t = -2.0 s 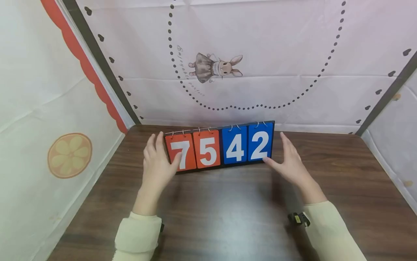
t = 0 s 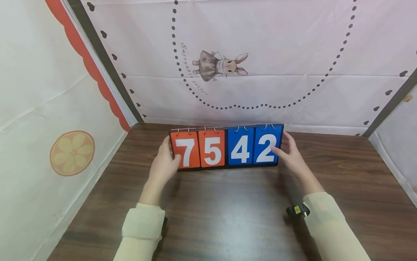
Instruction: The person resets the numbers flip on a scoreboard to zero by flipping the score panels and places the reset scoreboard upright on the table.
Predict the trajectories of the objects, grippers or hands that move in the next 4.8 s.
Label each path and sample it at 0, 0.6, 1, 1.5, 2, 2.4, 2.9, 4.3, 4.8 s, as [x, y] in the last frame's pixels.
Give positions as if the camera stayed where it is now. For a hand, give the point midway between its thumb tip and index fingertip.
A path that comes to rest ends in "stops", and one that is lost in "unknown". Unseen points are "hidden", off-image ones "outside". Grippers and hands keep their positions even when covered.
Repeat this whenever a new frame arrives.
flip scoreboard with red and blue number cards: [226, 147] [234, 149] [239, 149] [243, 149] stops
left hand: [166, 144] [173, 142] [178, 142] [183, 140] stops
right hand: [269, 138] [279, 143] [284, 145] [289, 146] [291, 146] [294, 139] [293, 127] unknown

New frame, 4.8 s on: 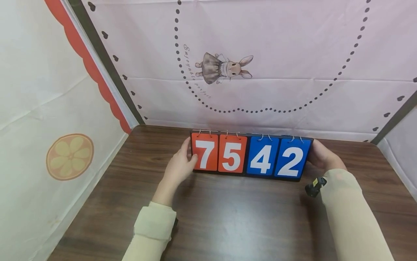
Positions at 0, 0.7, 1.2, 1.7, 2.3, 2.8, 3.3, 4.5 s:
left hand: [185, 146] [185, 147] [185, 147] [185, 147] [185, 147] [186, 147] [190, 142] [279, 136]

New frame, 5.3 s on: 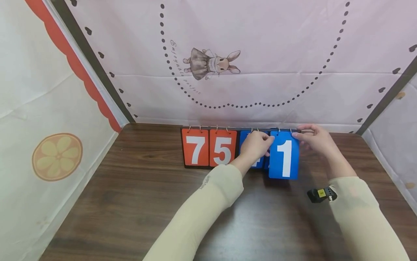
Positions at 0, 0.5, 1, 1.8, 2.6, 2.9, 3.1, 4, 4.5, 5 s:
left hand: [264, 140] [263, 143] [263, 125] [265, 125] [264, 128] [263, 129] [265, 126] [262, 118] [264, 121] [265, 126]
right hand: [285, 130] [285, 131] [287, 126] [279, 128] [277, 125] [277, 125] [277, 124] [283, 116] [287, 113] [285, 127]

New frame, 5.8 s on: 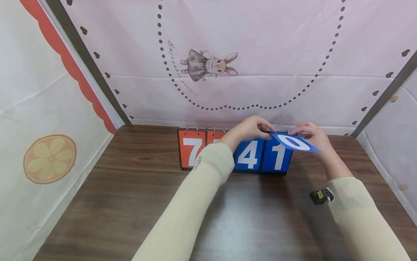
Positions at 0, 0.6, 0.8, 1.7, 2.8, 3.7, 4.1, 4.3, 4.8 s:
left hand: [264, 135] [261, 138] [261, 138] [259, 132] [248, 101] [231, 130] stops
right hand: [282, 136] [282, 138] [283, 140] [281, 134] [286, 115] [252, 128] stops

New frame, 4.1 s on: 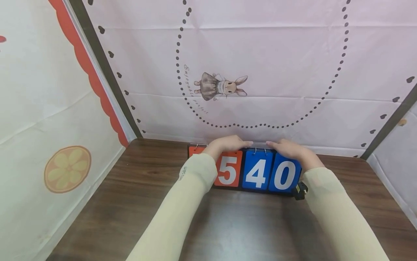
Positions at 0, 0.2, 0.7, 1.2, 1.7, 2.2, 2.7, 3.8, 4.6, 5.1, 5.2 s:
right hand: [259, 143] [259, 143] [260, 142] [261, 140] [265, 144] [266, 150] [266, 159] [260, 153] [260, 143] stops

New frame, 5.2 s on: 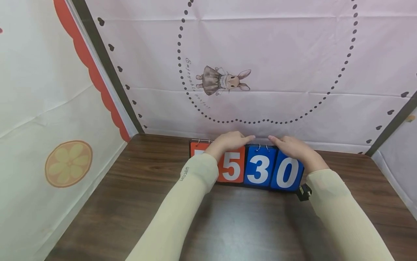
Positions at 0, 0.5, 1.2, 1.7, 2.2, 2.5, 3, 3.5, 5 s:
right hand: [263, 140] [262, 140] [261, 145] [260, 145] [260, 139] [262, 136] [265, 142] [266, 145] [268, 153]

